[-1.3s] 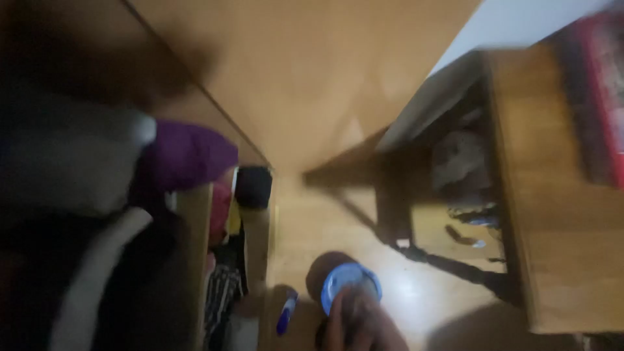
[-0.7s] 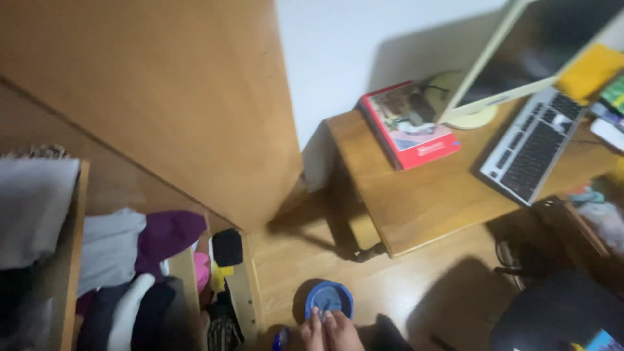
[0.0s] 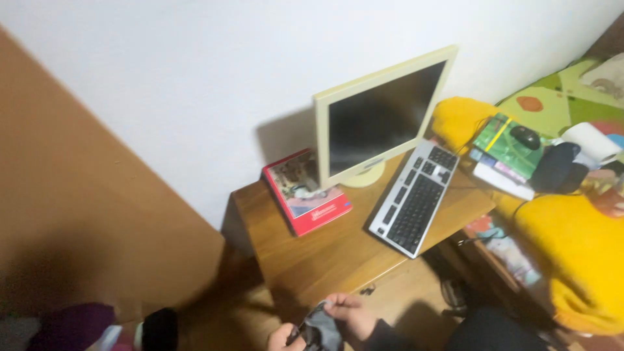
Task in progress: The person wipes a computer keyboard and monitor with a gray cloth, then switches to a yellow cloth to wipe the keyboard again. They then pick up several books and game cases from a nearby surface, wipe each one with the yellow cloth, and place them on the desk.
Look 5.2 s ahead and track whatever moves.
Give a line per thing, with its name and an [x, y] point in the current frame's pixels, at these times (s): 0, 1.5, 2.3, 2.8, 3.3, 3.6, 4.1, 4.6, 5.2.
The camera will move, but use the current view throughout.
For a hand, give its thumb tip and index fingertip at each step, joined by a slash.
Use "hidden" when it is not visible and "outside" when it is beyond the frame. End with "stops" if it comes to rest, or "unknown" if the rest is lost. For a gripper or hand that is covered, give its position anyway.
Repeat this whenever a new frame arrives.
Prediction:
gray cloth: [320, 330] [403, 222] [412, 177] [370, 216] [363, 236] [402, 206] [446, 180] [424, 191] [364, 220]
silver and black keyboard: [414, 198] [414, 198] [414, 204] [406, 219] [397, 232] [395, 235] [389, 233] [394, 220] [403, 203]
left hand: [309, 333]/[295, 341] [393, 228]/[391, 226] [377, 226]/[369, 231] [356, 247]/[350, 246] [346, 265]/[337, 256] [344, 263]/[334, 255] [335, 254]/[326, 249] [350, 237]/[348, 240] [351, 209]/[357, 205]
right hand: [324, 307]/[326, 306] [404, 227]/[401, 218] [424, 172]/[412, 165] [372, 222]/[371, 217] [370, 242]/[367, 239] [410, 209]/[402, 205] [459, 179]/[448, 168] [438, 176]/[415, 182] [391, 236]/[381, 219]

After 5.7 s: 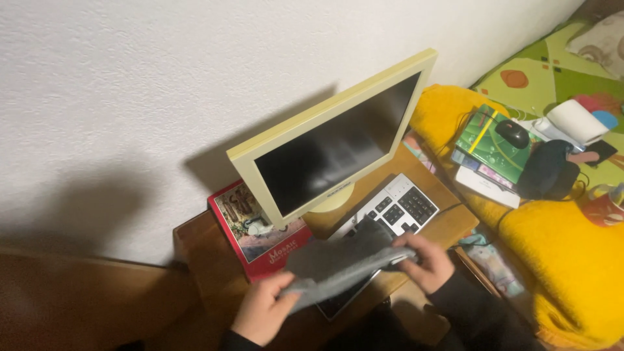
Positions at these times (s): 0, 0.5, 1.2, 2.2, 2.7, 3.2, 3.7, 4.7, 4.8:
gray cloth: [343, 268] [336, 261] [373, 231] [392, 215] [387, 212] [393, 217] [388, 223] [377, 208] [371, 214]
left hand: [301, 292]/[297, 298] [324, 324]/[323, 283] [376, 266]/[379, 235] [393, 238]/[402, 217] [395, 243]/[403, 212] [393, 244]/[401, 214] [396, 247]/[396, 228] [369, 233]/[371, 210] [362, 239]/[364, 216]
right hand: [396, 257]/[390, 254] [358, 310]/[337, 285] [415, 239]/[395, 226] [430, 237]/[417, 187] [419, 233]/[408, 187] [431, 234]/[422, 194] [427, 244]/[413, 233] [393, 223]/[378, 198] [386, 228]/[371, 205]

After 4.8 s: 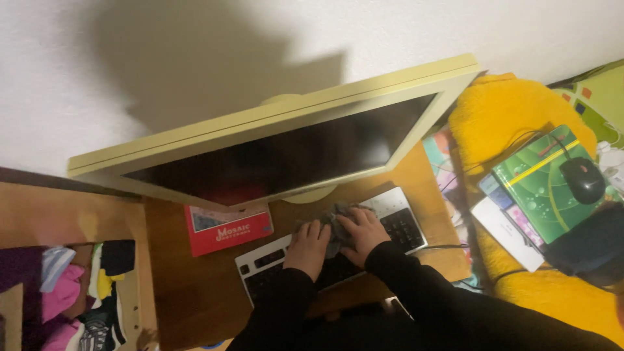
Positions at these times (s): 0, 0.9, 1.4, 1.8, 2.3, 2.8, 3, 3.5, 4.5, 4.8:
gray cloth: [334, 226] [233, 283] [260, 270] [303, 250] [363, 227] [347, 232] [319, 248] [246, 289] [291, 305] [344, 244]
left hand: [315, 249]/[327, 225] [223, 303]/[225, 297] [253, 298]/[258, 277] [302, 271]/[308, 254] [363, 250]/[367, 223] [344, 260]/[345, 229] [312, 274]/[314, 243] [234, 316]/[237, 281] [286, 315]/[297, 294] [280, 282]/[280, 265]
right hand: [342, 250]/[337, 217] [241, 296]/[234, 284] [271, 273]/[271, 270] [322, 252]/[324, 250] [395, 224]/[391, 215] [378, 248]/[367, 224] [352, 264]/[342, 236] [266, 296]/[254, 278] [297, 308]/[300, 280] [344, 250]/[347, 235]

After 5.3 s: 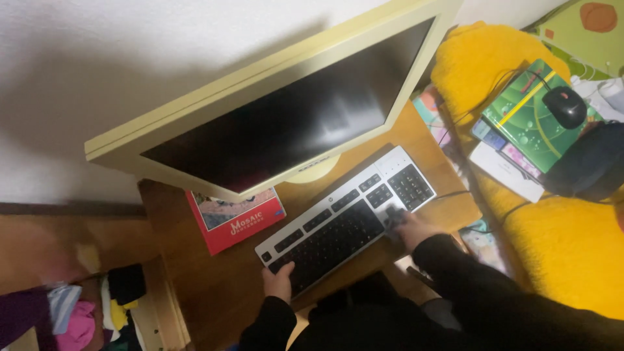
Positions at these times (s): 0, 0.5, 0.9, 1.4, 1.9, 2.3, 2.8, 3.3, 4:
gray cloth: [395, 222] [391, 242] [337, 280] [275, 339] [285, 288] [282, 247] [332, 206] [397, 157] [422, 225]
left hand: [290, 263]/[271, 264] [288, 279]/[283, 271] [286, 288]/[287, 277] [267, 306]/[280, 309] [273, 285]/[280, 277] [282, 279]/[267, 253] [352, 224]/[329, 205] [380, 208]/[361, 190] [374, 214]/[361, 201]
right hand: [395, 237]/[394, 233] [392, 239]/[395, 231] [344, 298]/[332, 275] [283, 348]/[273, 324] [283, 285]/[284, 261] [280, 274]/[266, 259] [339, 213]/[333, 208] [403, 173]/[391, 157] [445, 236]/[423, 225]

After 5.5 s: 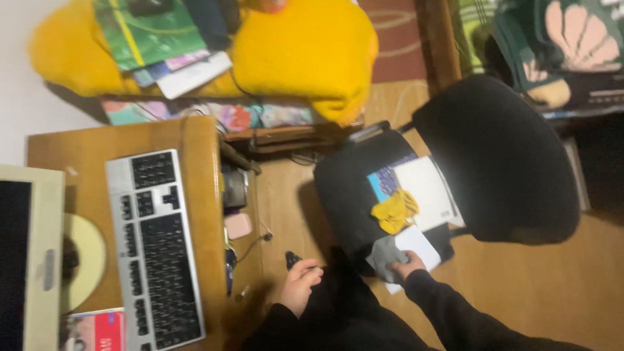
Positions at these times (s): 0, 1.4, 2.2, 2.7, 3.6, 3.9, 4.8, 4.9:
yellow cloth: [395, 211] [338, 225] outside outside [161, 336] [159, 324] [136, 216] [132, 205]
left hand: [318, 270]/[319, 263] [306, 258]/[300, 242] outside outside outside/[161, 345] [210, 324]/[157, 324] [163, 217]/[128, 219] [164, 209]/[117, 207]
right hand: [387, 265]/[396, 258] [353, 207]/[331, 205] [130, 335]/[120, 296] outside [195, 320]/[158, 313] [168, 307]/[144, 315] [149, 198]/[113, 186] [147, 186]/[114, 173]

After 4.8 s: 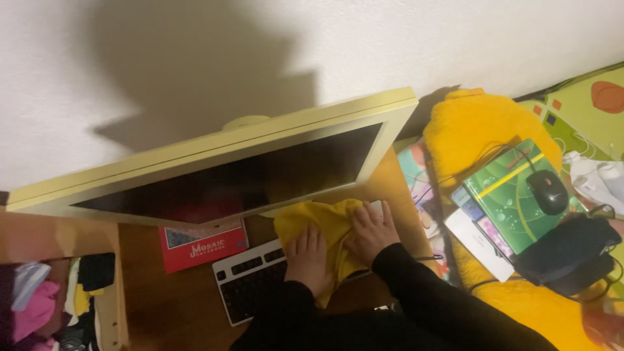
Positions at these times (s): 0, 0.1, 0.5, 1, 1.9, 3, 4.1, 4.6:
yellow cloth: [327, 239] [336, 236] [359, 229] [359, 238] [248, 294] [301, 267] [358, 254] [376, 268]
left hand: [330, 267]/[322, 231] [339, 270]/[333, 226] [355, 259]/[361, 223] [349, 274]/[355, 243] [223, 328]/[232, 293] [298, 302]/[301, 261] [356, 282]/[368, 248] [367, 305]/[383, 274]
right hand: [344, 244]/[350, 210] [356, 240]/[362, 207] [377, 243]/[363, 218] [361, 263]/[357, 239] [244, 299]/[236, 286] [318, 269]/[304, 252] [381, 258]/[376, 233] [404, 291]/[396, 265]

